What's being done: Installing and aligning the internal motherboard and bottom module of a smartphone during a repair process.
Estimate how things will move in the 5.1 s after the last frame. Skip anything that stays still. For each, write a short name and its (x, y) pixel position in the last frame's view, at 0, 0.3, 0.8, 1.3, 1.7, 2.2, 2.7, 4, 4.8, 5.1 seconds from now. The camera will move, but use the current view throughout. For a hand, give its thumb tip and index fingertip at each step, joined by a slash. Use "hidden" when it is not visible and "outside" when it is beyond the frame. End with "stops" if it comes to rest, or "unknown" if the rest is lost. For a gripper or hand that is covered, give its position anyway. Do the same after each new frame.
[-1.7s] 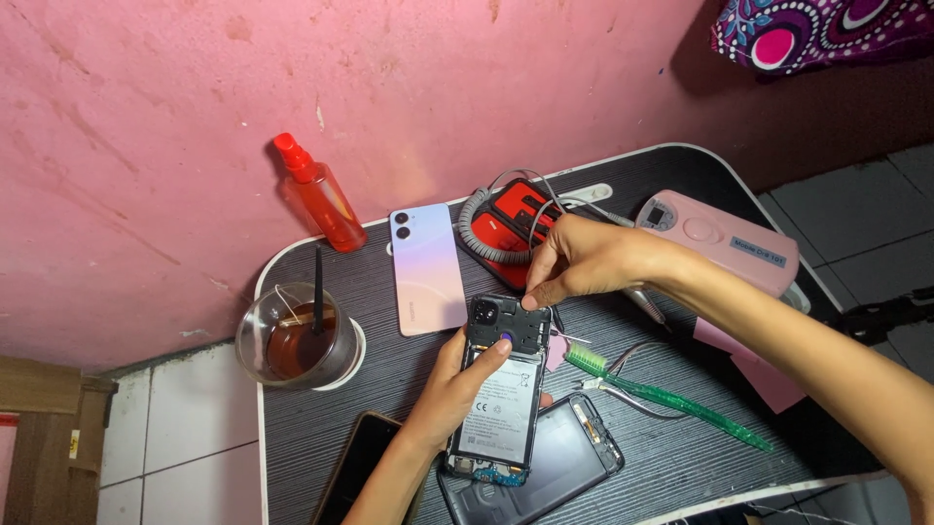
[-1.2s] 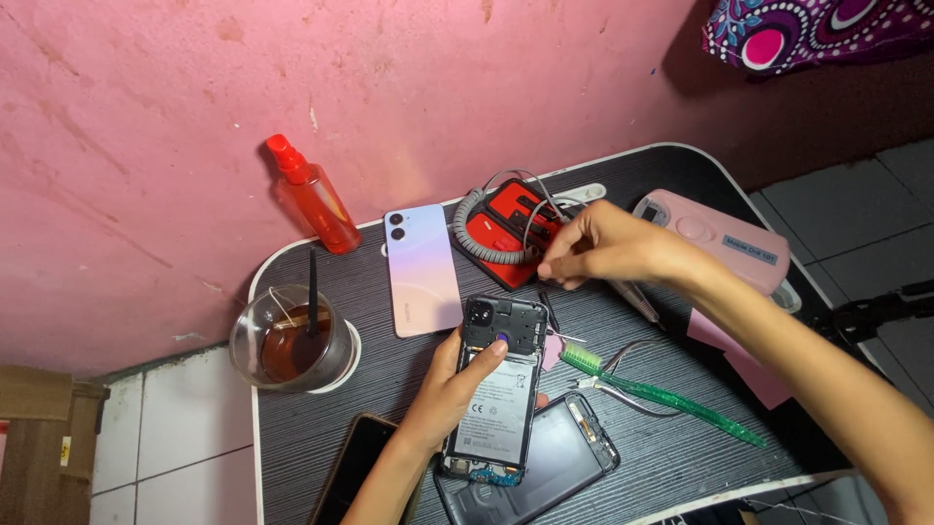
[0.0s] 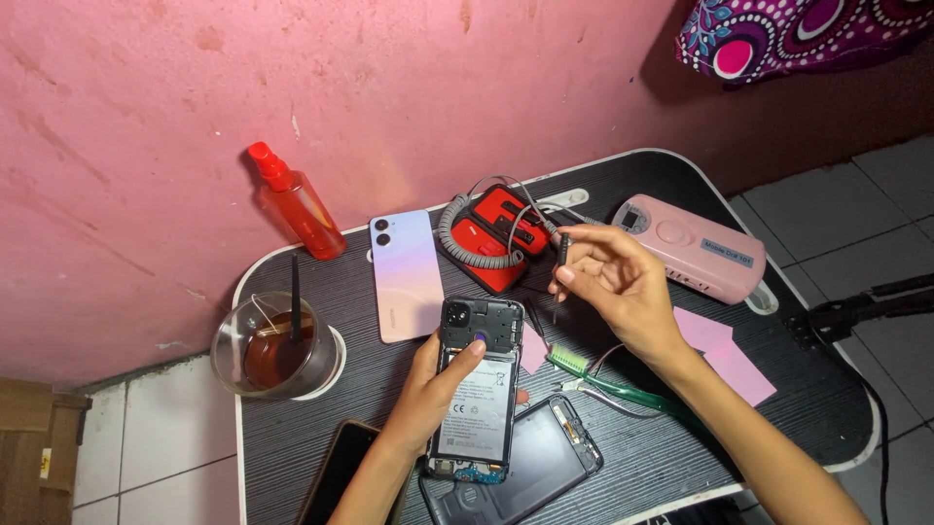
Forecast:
small black screwdriver: (560, 262) (565, 272) (552, 282) (551, 288) (563, 271) (558, 261) (561, 298) (549, 300) (556, 287) (558, 286)
left hand: (484, 344)/(495, 331) (484, 344)/(492, 335) (482, 344)/(493, 334) (484, 344)/(494, 332) (486, 348)/(497, 334) (487, 343)/(496, 330) (481, 345)/(491, 330) (490, 350)/(499, 335) (464, 329)/(493, 327) (468, 336)/(487, 330)
right hand: (561, 277)/(562, 233) (567, 291)/(590, 252) (557, 300)/(574, 270) (545, 314)/(567, 270) (560, 285)/(577, 253) (567, 265)/(540, 251) (517, 318)/(513, 311) (517, 315)/(537, 340) (528, 307)/(527, 309) (529, 306)/(534, 309)

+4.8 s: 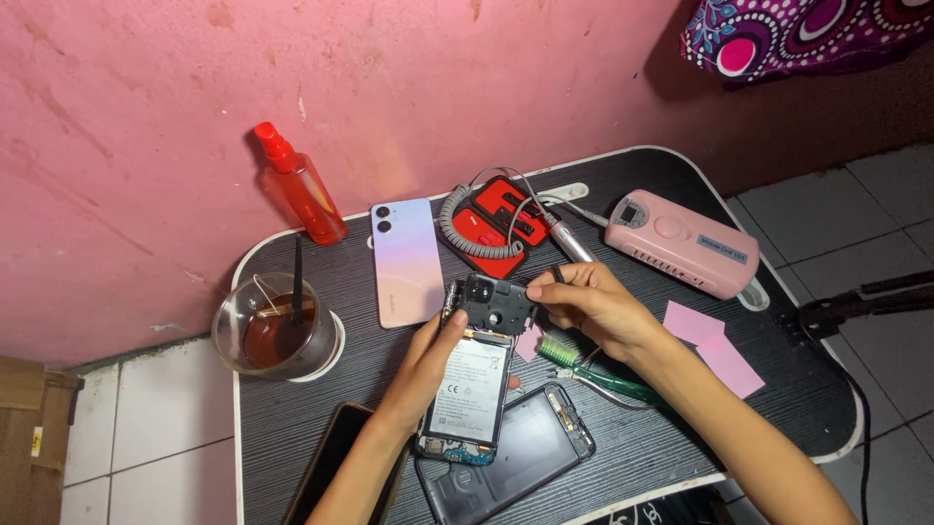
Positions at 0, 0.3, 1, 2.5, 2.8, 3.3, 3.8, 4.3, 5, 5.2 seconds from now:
opened smartphone with exposed battery: (468, 376) (466, 373) (470, 374) (453, 380) (449, 369) (441, 360) (439, 362) (437, 362) (438, 377) (435, 380)
small black screwdriver: (558, 276) (559, 275) (562, 276) (587, 262) (603, 328) (613, 435) (619, 441) (625, 448) (516, 313) (508, 308)
black plastic motherboard cover: (496, 305) (497, 303) (501, 303) (520, 288) (531, 358) (523, 431) (505, 446) (551, 423) hidden hidden
round purple fingerprint sensor: (479, 327) (476, 326) (479, 325) (460, 322) (455, 315) (444, 308) (441, 310) (439, 310) (445, 324) (442, 325)
left hand: (467, 314)/(494, 314) (470, 321)/(488, 317) (483, 327)/(494, 312) (471, 327)/(477, 311) (462, 322)/(463, 301) (449, 317)/(456, 300) (445, 318)/(456, 302) (442, 319)/(450, 302) (474, 341)/(479, 310) (466, 341)/(473, 312)
right hand: (529, 295)/(527, 297) (530, 294)/(534, 298) (532, 295)/(533, 297) (556, 278)/(559, 285) (569, 347)/(571, 358) (559, 448)/(553, 437) (570, 466)/(533, 469) (580, 440)/(579, 428) (476, 327)/(484, 326) (465, 327)/(476, 331)

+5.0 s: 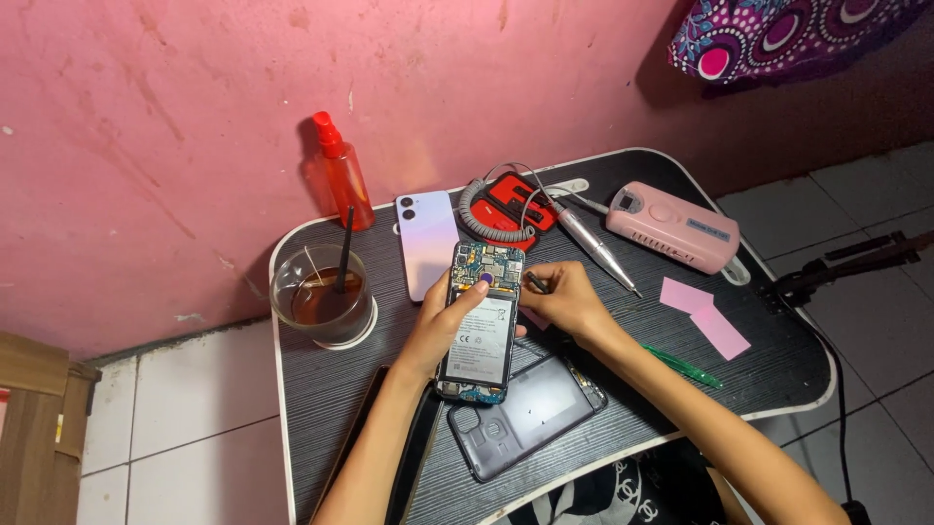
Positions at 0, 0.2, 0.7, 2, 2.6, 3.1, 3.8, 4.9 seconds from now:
small black screwdriver: (536, 283) (527, 280) hidden hidden hidden hidden hidden (555, 276)
left hand: (512, 289)/(513, 269) (507, 288)/(508, 269) (512, 286)/(513, 274) (513, 291)/(509, 279) (506, 323)/(490, 283) (503, 321)/(487, 278) (507, 320)/(488, 280) (503, 314)/(489, 276)
right hand: (500, 297)/(507, 295) (488, 299)/(499, 301) (500, 274)/(499, 273) (549, 258)/(543, 248) (493, 292)/(490, 287) (489, 291)/(491, 288) (492, 299)/(496, 296) (490, 301)/(493, 300)

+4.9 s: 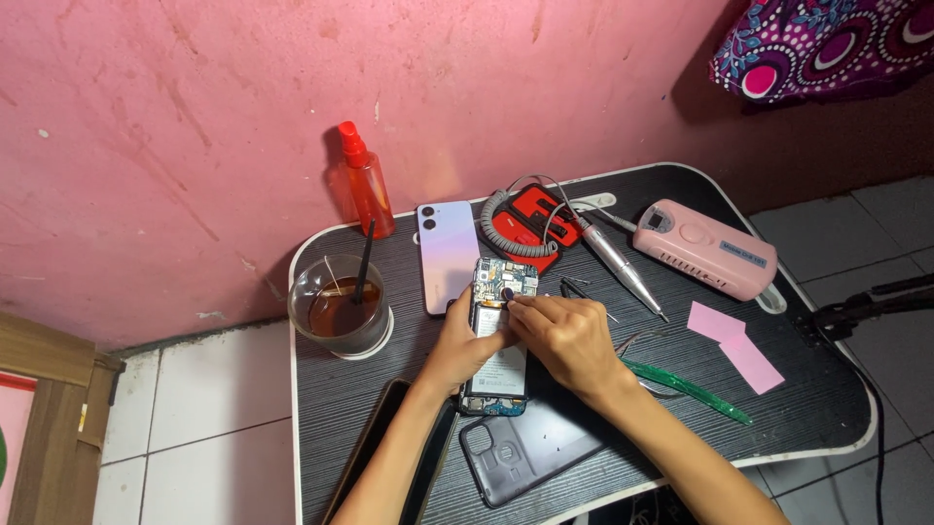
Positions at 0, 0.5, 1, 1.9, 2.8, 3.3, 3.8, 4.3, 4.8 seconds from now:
left hand: (523, 328)/(510, 288) (523, 337)/(507, 292) (524, 338)/(508, 293) (526, 337)/(509, 291) (520, 326)/(498, 277) (524, 328)/(503, 275) (512, 323)/(502, 281) (516, 322)/(501, 273) (517, 320)/(500, 270)
right hand: (509, 315)/(513, 314) (524, 304)/(525, 303) (519, 305)/(523, 307) (529, 299)/(535, 297) (534, 340)/(536, 340) (531, 284)/(527, 276) (485, 296)/(490, 290) stops

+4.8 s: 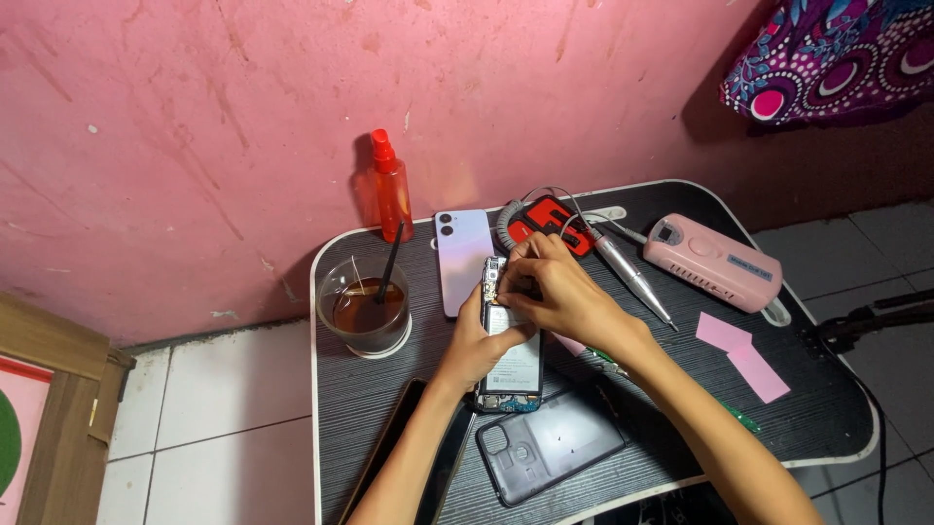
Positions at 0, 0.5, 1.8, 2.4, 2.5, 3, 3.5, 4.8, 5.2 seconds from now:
opened smartphone with exposed battery: (511, 338) (506, 337) (515, 334) (514, 336) (516, 338) (514, 340) (514, 338) (497, 332) (496, 327)
tiny silver camera module: hidden hidden (551, 264) (549, 267) (551, 269) (548, 272) (552, 270) (557, 275) (552, 304)
left hand: (537, 328)/(521, 280) (529, 323)/(515, 276) (550, 337)/(529, 288) (559, 340)/(534, 290) (560, 341)/(535, 294) (561, 342)/(534, 289) (560, 342)/(533, 286) (525, 326)/(501, 281) (548, 325)/(516, 282)
right hand: (505, 304)/(506, 295) (503, 304)/(505, 295) (582, 269)/(583, 255) (530, 287)/(534, 280) (537, 283)/(538, 279) (542, 285)/(541, 278) (544, 281)/(541, 274) (546, 277)/(545, 280) (546, 308)/(543, 294)

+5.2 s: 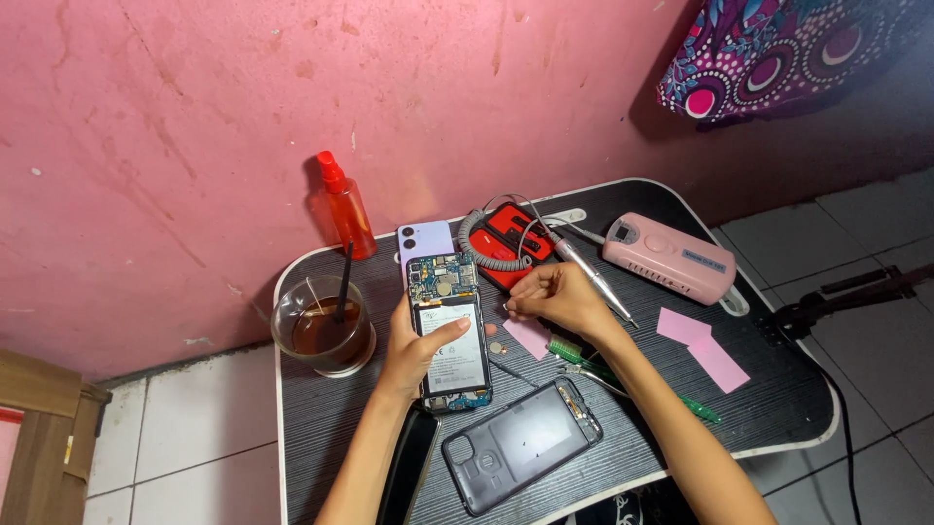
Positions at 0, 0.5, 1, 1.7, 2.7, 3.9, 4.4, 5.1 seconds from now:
opened smartphone with exposed battery: (450, 334) (452, 335) (454, 337) (453, 334) (500, 368) stops
small black screwdriver: (543, 304) (543, 304) (543, 304) (543, 304) (546, 297) (585, 274) (575, 278) (563, 278)
tiny silver camera module: (508, 308) (498, 322) (497, 324) (498, 327) hidden hidden hidden hidden
left hand: (499, 329)/(468, 288) (480, 326)/(454, 290) (480, 328)/(457, 293) (504, 340)/(474, 283) (531, 360)/(519, 320) (524, 359)/(508, 325) (523, 356)/(509, 320) (527, 361)/(516, 326)
right hand: (509, 311)/(507, 298) (503, 317)/(499, 314) (504, 318)/(496, 309) (578, 253)/(567, 246) (553, 309)/(559, 316) (569, 279)/(592, 269) (566, 292)/(589, 268) (580, 293)/(610, 276)

